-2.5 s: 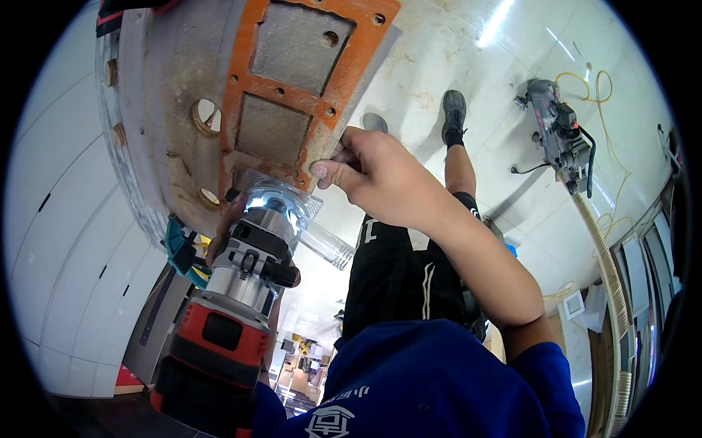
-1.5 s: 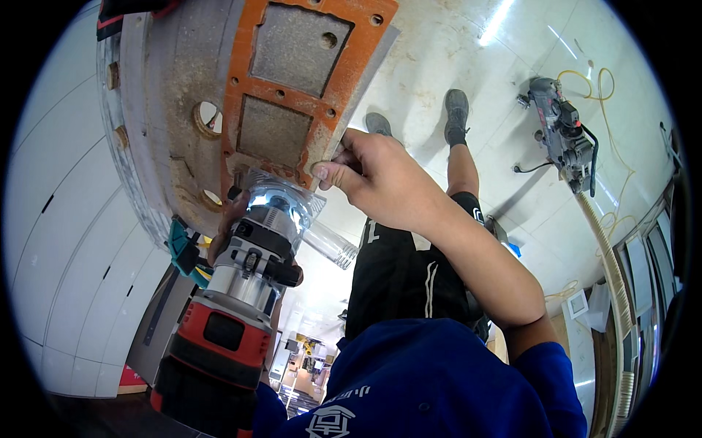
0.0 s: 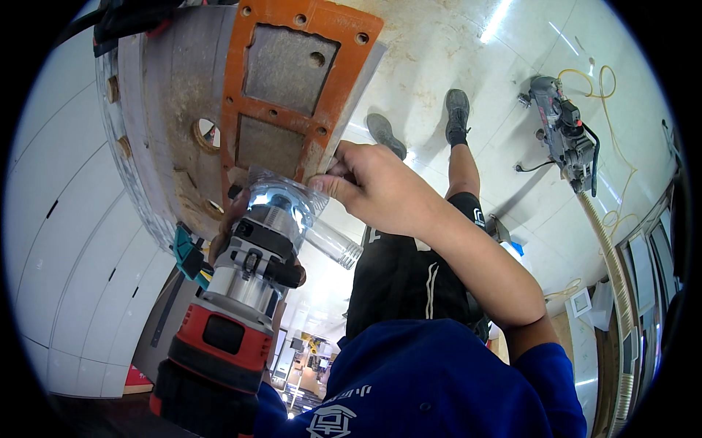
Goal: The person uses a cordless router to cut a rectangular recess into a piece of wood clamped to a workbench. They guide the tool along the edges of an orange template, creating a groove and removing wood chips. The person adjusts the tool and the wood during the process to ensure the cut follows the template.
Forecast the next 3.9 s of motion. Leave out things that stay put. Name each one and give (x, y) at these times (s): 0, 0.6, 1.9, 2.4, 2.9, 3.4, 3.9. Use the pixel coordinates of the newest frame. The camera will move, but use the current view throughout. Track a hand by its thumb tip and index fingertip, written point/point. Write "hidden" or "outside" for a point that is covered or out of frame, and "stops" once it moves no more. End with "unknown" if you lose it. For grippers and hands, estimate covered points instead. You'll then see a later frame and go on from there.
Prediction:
red and black cordless router: (236, 307) (231, 307) (280, 282) (290, 293) (280, 299) (276, 298) (287, 293)
left hand: (290, 266)/(234, 215) (290, 258)/(234, 209) (327, 226)/(281, 209) (308, 223)/(278, 201) (286, 221)/(279, 193) (310, 257)/(271, 221) (340, 242)/(295, 215)
right hand: (313, 183)/(334, 182) (309, 172)/(339, 191) (330, 148)/(330, 126) (331, 140)/(331, 126) (331, 142)/(330, 128) (334, 142)/(331, 126) (328, 145)/(331, 128)

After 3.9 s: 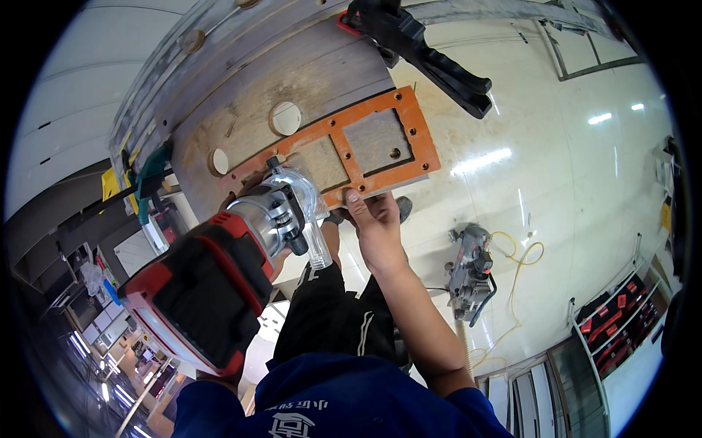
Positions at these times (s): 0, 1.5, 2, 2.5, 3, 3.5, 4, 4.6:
red and black cordless router: (225, 270) (225, 262) (215, 257) (207, 246) (205, 236) (198, 223) (195, 206) (193, 199)
left hand: (289, 256)/(278, 215) (291, 227)/(264, 179) (284, 218)/(258, 173) (272, 219)/(249, 178) (269, 206)/(247, 168) (255, 213)/(234, 181) (270, 207)/(246, 167) (251, 195)/(243, 162)

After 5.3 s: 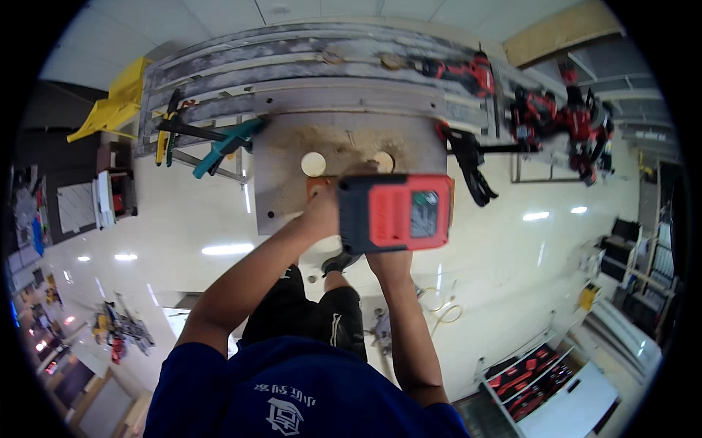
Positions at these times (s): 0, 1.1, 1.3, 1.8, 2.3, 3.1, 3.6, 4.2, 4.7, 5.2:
red and black cordless router: (384, 208) (422, 230) (421, 232) (419, 234) (413, 235) (403, 237) (397, 238) (396, 238) (395, 232) (403, 239)
left hand: (367, 216)/(375, 184) (272, 216)/(249, 194) (280, 214)/(273, 208) (276, 213)/(274, 207) (274, 215)/(272, 207) (276, 215)/(276, 209) (277, 214)/(275, 207) (277, 217)/(274, 211) (268, 203)/(273, 197) (275, 212)/(280, 209)
right hand: (368, 230)/(372, 215) (381, 211)/(398, 181) (382, 212)/(399, 182) (381, 212)/(398, 183) (377, 215)/(395, 186) (369, 217)/(389, 188) (365, 217)/(384, 188) (358, 216)/(379, 187) (353, 214)/(375, 186) (363, 218)/(378, 190)

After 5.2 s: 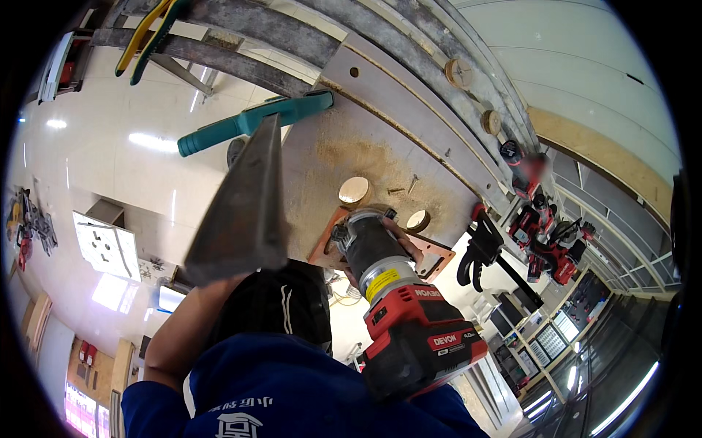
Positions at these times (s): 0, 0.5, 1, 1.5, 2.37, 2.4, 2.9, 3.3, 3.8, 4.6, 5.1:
red and black cordless router: (400, 303) (399, 302) (395, 303) (393, 304) (387, 311) (387, 311) (364, 332) (364, 326) (356, 320) (349, 319) (350, 318)
left hand: (268, 211)/(268, 197) (269, 205)/(268, 194) (267, 204)/(267, 194) (267, 203)/(267, 193) (269, 203)/(269, 191) (269, 203)/(269, 191) (269, 204)/(270, 193) (265, 201)/(268, 189) (256, 201)/(260, 195) (245, 198)/(247, 188) (249, 199)/(252, 197)
right hand: (367, 260)/(394, 235) (354, 263)/(389, 226) (363, 249)/(372, 226) (350, 256)/(379, 226) (340, 270)/(376, 230) (341, 270)/(376, 230) (341, 278)/(373, 263) (346, 279)/(370, 269) (333, 283)/(368, 260) (332, 292)/(369, 260) unknown

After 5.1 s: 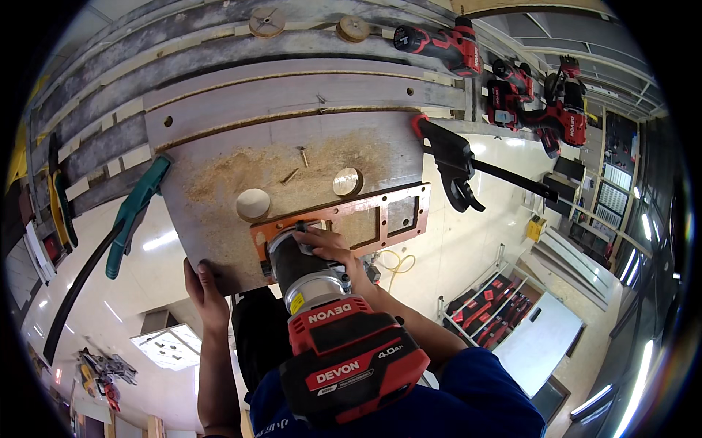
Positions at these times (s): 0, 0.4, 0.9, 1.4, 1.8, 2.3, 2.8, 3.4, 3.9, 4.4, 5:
red and black cordless router: (332, 320) (333, 318) (334, 317) (335, 304) (335, 304) (337, 324) (332, 334) (294, 341) (281, 336) (289, 328) (320, 316)
left hand: (199, 263)/(206, 257) (200, 263)/(209, 260) (201, 265)/(208, 258) (203, 265)/(206, 253) (202, 265)/(207, 254) (202, 263)/(209, 257) (197, 263)/(201, 251) (283, 310)/(261, 271) (303, 314)/(310, 270) (297, 319)/(310, 270) (317, 293)/(327, 249)

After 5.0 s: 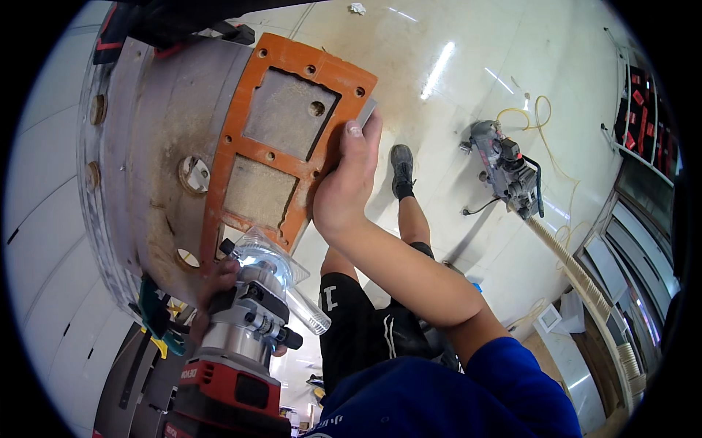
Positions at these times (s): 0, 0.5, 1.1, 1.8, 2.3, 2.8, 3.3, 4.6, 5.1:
red and black cordless router: (236, 356) (244, 350) (345, 293) (355, 323) (339, 337) (332, 336) (326, 343) (320, 348) (344, 327)
left hand: (222, 331)/(217, 271) (231, 291)/(239, 243) (357, 267)/(252, 263) (338, 312)/(257, 286) (339, 308)/(279, 295) (331, 311)/(280, 297) (319, 316)/(262, 307) (323, 310)/(276, 317) (347, 299)/(274, 300)
right hand: (355, 121)/(352, 93) (359, 116)/(351, 93) (476, 99)/(475, 60) (328, 207)/(303, 199) (317, 273)/(295, 235) (313, 290)/(289, 238) (321, 296)/(283, 244) (311, 311)/(267, 276) (332, 276)/(295, 234)

